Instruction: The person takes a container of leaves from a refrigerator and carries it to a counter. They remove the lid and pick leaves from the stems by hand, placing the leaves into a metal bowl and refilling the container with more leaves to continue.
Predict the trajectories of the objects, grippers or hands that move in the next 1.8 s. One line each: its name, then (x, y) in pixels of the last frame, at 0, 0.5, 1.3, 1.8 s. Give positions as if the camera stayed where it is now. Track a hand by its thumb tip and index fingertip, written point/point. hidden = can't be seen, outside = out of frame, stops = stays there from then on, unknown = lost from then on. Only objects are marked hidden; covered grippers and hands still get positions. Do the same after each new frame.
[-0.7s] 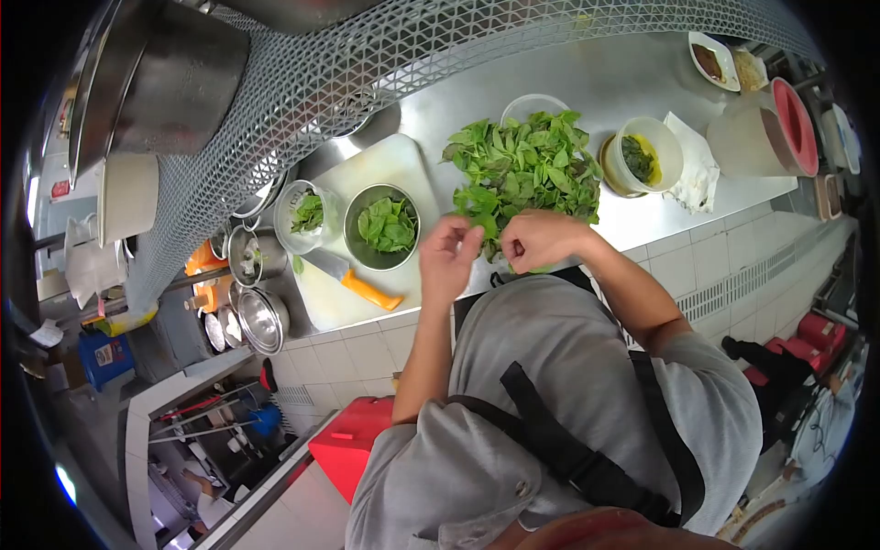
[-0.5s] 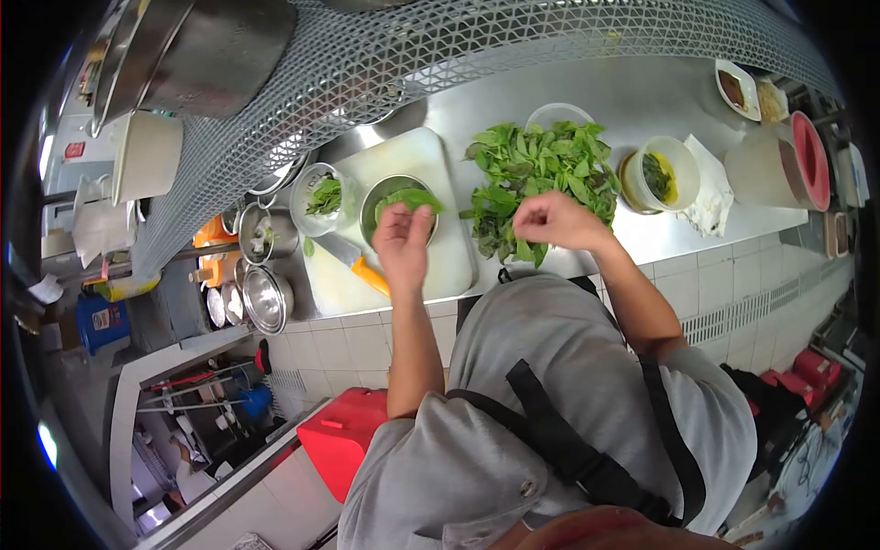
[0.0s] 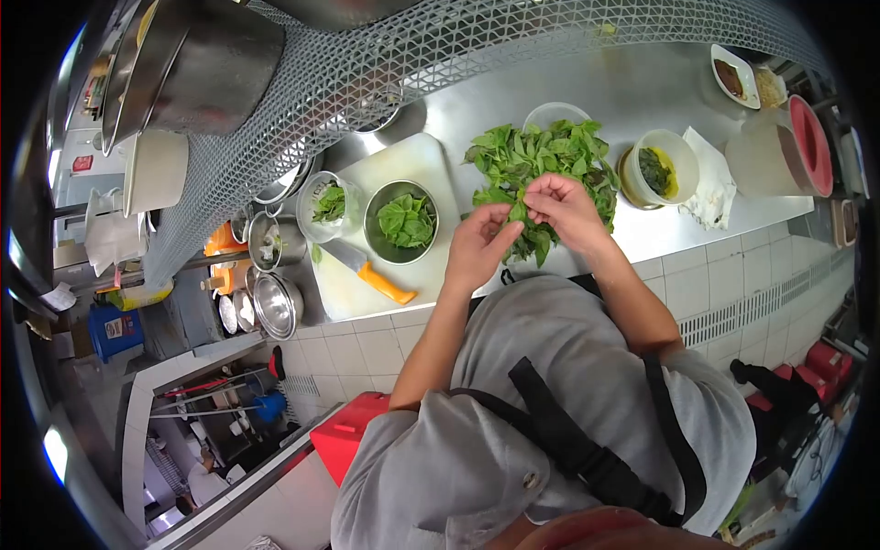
green basil sprig: (521, 216) (519, 239) (517, 247) (397, 233)
left hand: (512, 222)/(506, 210) (489, 241)/(485, 234) (528, 245)/(527, 240) (420, 224)/(417, 219)
right hand: (528, 192)/(528, 191) (540, 227)/(542, 227) (539, 249)/(536, 240) (554, 198)/(552, 188)

